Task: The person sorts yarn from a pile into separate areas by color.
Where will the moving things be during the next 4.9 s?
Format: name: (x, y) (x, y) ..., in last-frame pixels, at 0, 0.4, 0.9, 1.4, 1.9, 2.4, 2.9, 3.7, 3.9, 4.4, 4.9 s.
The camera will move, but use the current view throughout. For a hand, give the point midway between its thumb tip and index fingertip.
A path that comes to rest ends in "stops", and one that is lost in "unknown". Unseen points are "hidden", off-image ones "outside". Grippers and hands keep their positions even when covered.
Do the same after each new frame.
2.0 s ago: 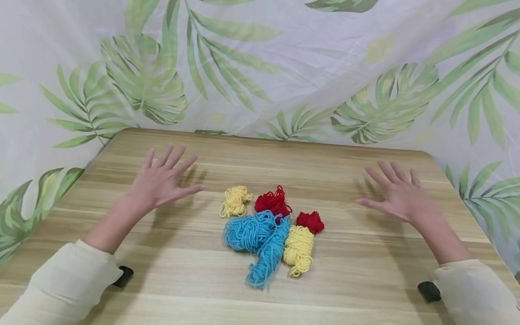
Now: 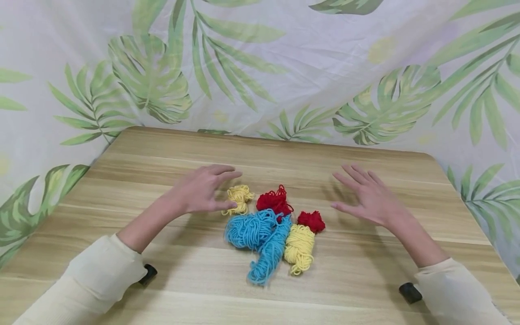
small loose yellow yarn bundle: (239, 199) (239, 199) (239, 199) (240, 198) (238, 197) (229, 192) (221, 187) (203, 181) (197, 181) (183, 183) (173, 184)
left hand: (230, 189) (234, 195) (232, 198) (232, 197) (228, 193) (218, 189) (211, 184) (194, 181) (188, 181) (175, 182) (165, 183)
right hand: (322, 188) (316, 192) (314, 193) (311, 197) (307, 200) (303, 201) (303, 202) (301, 204) (300, 207) (295, 223) (290, 236)

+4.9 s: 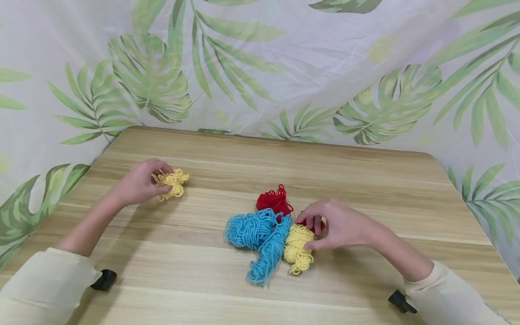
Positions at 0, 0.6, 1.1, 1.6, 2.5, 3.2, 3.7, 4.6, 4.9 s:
large yellow yarn ball: (299, 247) (298, 247) (300, 249) (301, 249) (308, 245) (304, 233) (300, 228) (293, 220) (287, 214)
right hand: (290, 235) (285, 245) (286, 245) (291, 242) (299, 234) (296, 222) (291, 218) (285, 211) (279, 206)

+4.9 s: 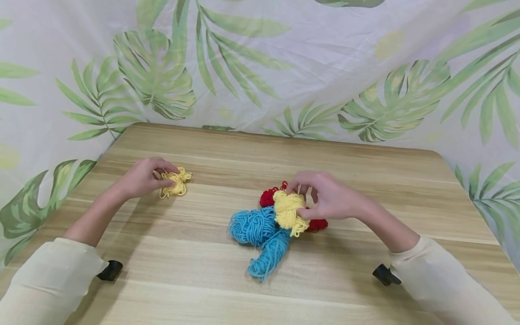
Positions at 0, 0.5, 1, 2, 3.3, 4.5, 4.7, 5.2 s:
large yellow yarn ball: (290, 211) (282, 206) (274, 202) (258, 199) (244, 198) (227, 195) (224, 195) (221, 194)
right hand: (283, 203) (275, 197) (268, 194) (251, 191) (237, 190) (220, 188) (217, 187) (214, 186)

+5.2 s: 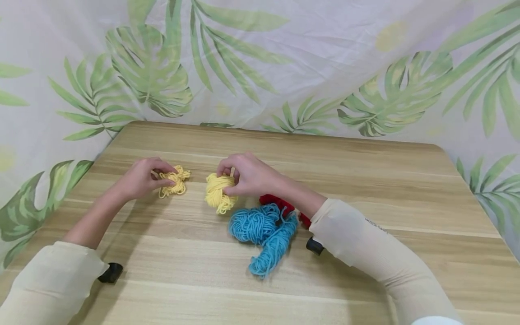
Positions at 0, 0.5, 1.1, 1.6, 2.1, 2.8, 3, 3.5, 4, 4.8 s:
large yellow yarn ball: (220, 192) (218, 191) (213, 187) (208, 185) (204, 184) (199, 183) (196, 183) stops
right hand: (213, 184) (211, 184) (205, 180) (200, 178) (196, 178) (191, 176) stops

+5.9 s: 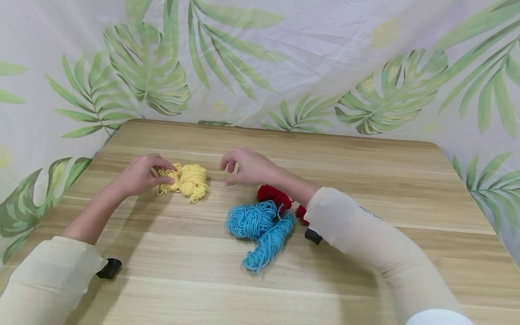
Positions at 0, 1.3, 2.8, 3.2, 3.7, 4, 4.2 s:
small red yarn ball: (302, 214) (302, 214) (302, 214) (302, 214) (309, 211) (308, 204) (308, 200)
left hand: (168, 177) (168, 172) (194, 174) (197, 174) (201, 174) (204, 175) (206, 176)
right hand: (215, 177) (249, 177) (281, 194) (293, 208) (297, 210) (296, 204) (295, 200)

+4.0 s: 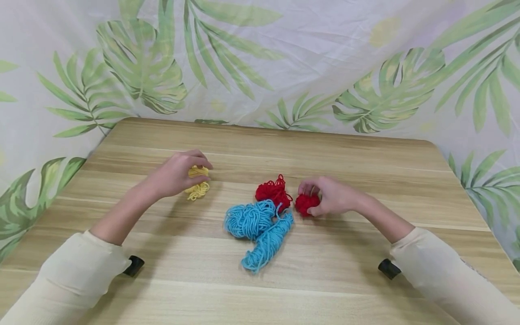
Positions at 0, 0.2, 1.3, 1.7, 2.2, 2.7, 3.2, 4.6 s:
small red yarn ball: (307, 204) (307, 200) (305, 183) (305, 178) (304, 173) (304, 169) (303, 165) (302, 155)
left hand: (202, 175) (203, 175) (213, 179) (217, 179) (221, 180) (226, 181) (231, 181) (247, 185)
right hand: (294, 203) (294, 199) (294, 182) (293, 178) (291, 173) (292, 168) (291, 165) (291, 153)

